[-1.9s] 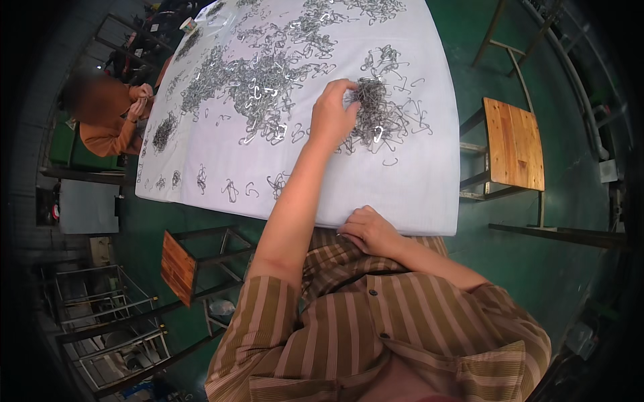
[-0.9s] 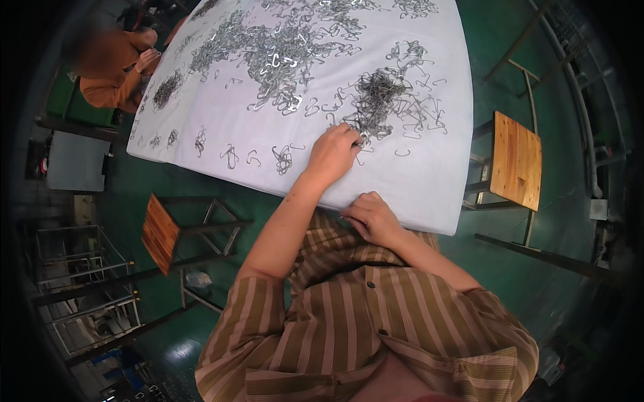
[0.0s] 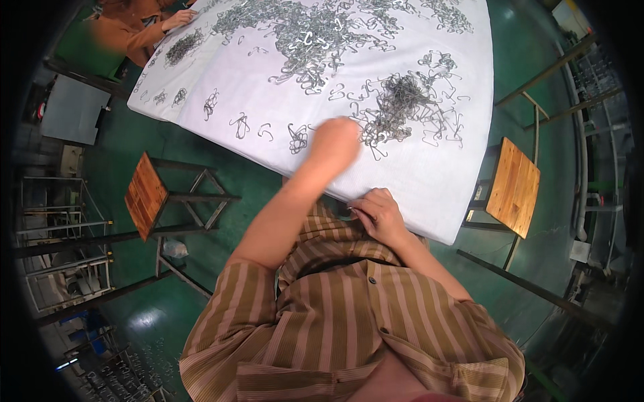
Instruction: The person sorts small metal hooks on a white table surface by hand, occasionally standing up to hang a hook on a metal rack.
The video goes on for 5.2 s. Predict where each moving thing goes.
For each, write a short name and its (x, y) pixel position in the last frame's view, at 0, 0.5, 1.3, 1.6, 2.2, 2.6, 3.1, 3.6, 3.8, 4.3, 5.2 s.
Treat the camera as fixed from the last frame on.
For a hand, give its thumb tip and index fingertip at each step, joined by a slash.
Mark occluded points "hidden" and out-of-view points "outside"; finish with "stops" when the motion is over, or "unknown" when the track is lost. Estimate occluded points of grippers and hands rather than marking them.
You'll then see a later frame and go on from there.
left hand: (351, 141)/(350, 139) (374, 145)/(373, 141) (372, 137)/(373, 133) (349, 143)/(348, 138) (354, 122)/(355, 119) (355, 130)/(354, 130) (344, 188)/(343, 184) (344, 195)/(343, 192) (342, 198)/(344, 194) (346, 200)/(341, 197) (348, 200)/(344, 196)
right hand: (357, 213)/(353, 207) (357, 211)/(353, 206) (361, 209)/(358, 204) (360, 210)/(356, 204) (359, 210)/(354, 205) (358, 210)/(355, 204) (359, 202)/(359, 198) (356, 205)/(355, 200) (378, 185)/(378, 179) (400, 155)/(402, 151) (405, 142)/(409, 141)

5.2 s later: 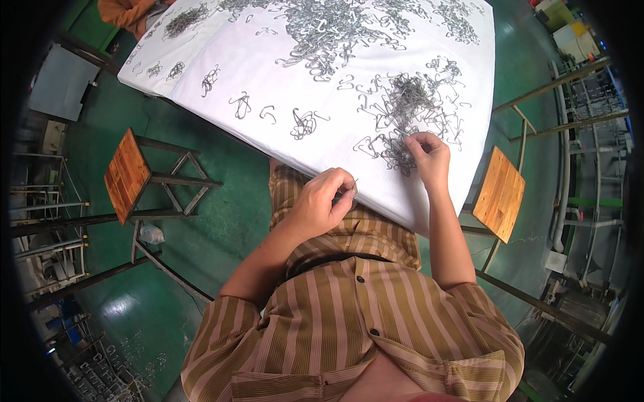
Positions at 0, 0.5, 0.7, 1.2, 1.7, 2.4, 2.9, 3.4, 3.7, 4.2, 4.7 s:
flat silver metal hook: hidden hidden hidden hidden hidden hidden (369, 144) (366, 160) (362, 168) (362, 181) hidden
left hand: (351, 192)/(347, 188) (350, 194)/(349, 189) (350, 194)/(349, 189) (349, 194)/(348, 190) (353, 192)/(350, 189) (351, 193)/(346, 188) (354, 193)/(350, 190) (354, 192)/(351, 188) (351, 189)/(351, 186) (351, 195)/(346, 189) (346, 162)/(347, 157)
right hand: (406, 140)/(409, 140) (398, 148)/(406, 152) (387, 155)/(396, 157) (373, 159)/(377, 150) (363, 156)/(364, 150) (369, 146)/(373, 141) (377, 142)/(375, 139) (372, 155)/(369, 156) (369, 165)/(364, 164) (371, 182)/(364, 170) (360, 200)/(352, 191)

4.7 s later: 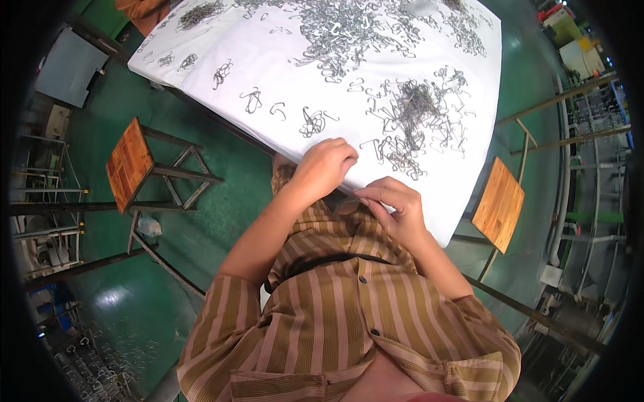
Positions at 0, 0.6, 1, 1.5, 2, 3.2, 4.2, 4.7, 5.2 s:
chain of linked metal hooks: (354, 197) (366, 191) (365, 189) (367, 183) (360, 183) (351, 183) (355, 189) (359, 192) (362, 190)
left hand: (353, 162)/(354, 158) (367, 138)/(366, 136) (359, 143)/(355, 142) (362, 175)/(357, 174) (355, 174)/(353, 171) (346, 177)/(347, 173) (351, 183)/(351, 179) (355, 184)/(354, 181) (358, 181)/(355, 180)
right hand: (366, 199)/(359, 190) (374, 187)/(371, 175) (374, 183)/(373, 169) (374, 183)/(375, 162) (381, 169)/(381, 150) (356, 134)/(353, 117) (371, 145)/(380, 137) (384, 135)/(390, 132) (383, 144)/(392, 135)

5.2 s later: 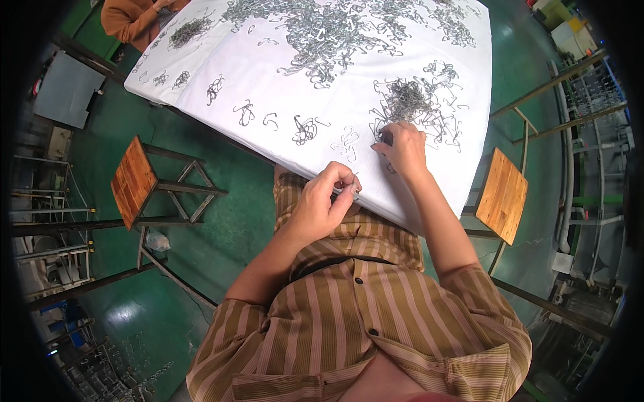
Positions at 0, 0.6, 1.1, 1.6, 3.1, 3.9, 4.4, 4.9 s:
chain of linked metal hooks: (355, 193) (358, 194) (366, 192) (363, 193) (372, 187) (351, 192) (354, 194) (355, 177)
left hand: (351, 184)/(348, 183) (353, 186)/(351, 183) (359, 203)/(356, 194) (354, 198)/(353, 194) (365, 157)/(368, 154) (344, 190)/(348, 187) (349, 195)/(353, 190) (356, 189)/(354, 184)
right hand: (378, 145)/(385, 135) (387, 176)/(379, 170) (380, 186)/(376, 174) (369, 201)/(371, 191) (379, 190)/(384, 189) (368, 169)/(371, 157) (362, 161)/(364, 159) (373, 163)/(367, 159)

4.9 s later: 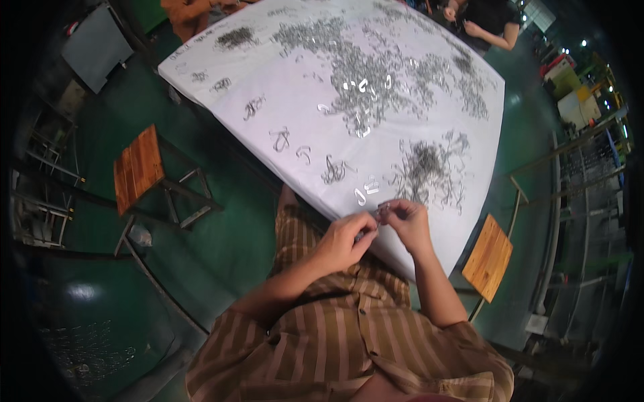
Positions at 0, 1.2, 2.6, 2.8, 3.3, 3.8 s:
chain of linked metal hooks: (373, 223) (382, 236) (376, 231) (365, 233) stops
flat silver metal hook: hidden hidden hidden (378, 193) (367, 187) (379, 214)
left hand: (372, 233)/(371, 229) (384, 183)/(383, 183) (375, 218)/(377, 215) (364, 223)/(367, 221) (363, 226)/(365, 225) (370, 230)/(368, 228)
right hand: (387, 213)/(382, 209) (392, 238)/(390, 229) (391, 230)/(390, 224) (381, 206)/(384, 200) (374, 192)/(379, 188) (379, 224)/(381, 222)

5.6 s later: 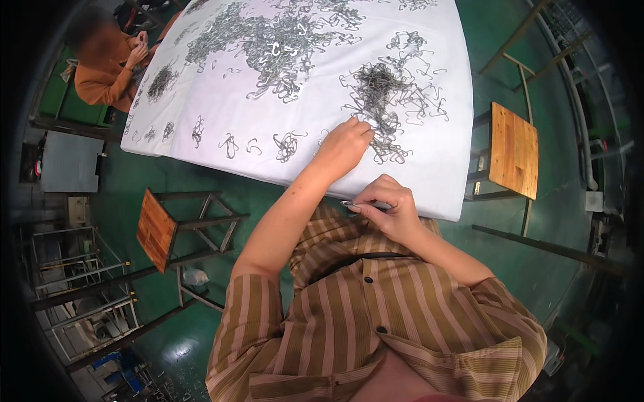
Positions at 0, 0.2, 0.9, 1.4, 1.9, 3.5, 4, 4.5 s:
chain of linked metal hooks: (349, 206) (353, 204) (357, 195) (339, 198) (333, 194) (363, 190) (362, 191) (368, 182)
left hand: (364, 142)/(369, 138) (358, 145)/(361, 142) (339, 179)/(339, 176) (334, 193)/(333, 189) (331, 194)/(330, 189) (353, 136)/(349, 136) (340, 143)/(341, 144) (347, 143)/(346, 140)
right hand: (356, 206)/(360, 205) (359, 206)/(363, 204) (363, 195)/(368, 194) (359, 185)/(360, 181) (334, 159)/(337, 158) (376, 185)/(374, 186) (375, 186)/(373, 187) (378, 179)/(376, 179)

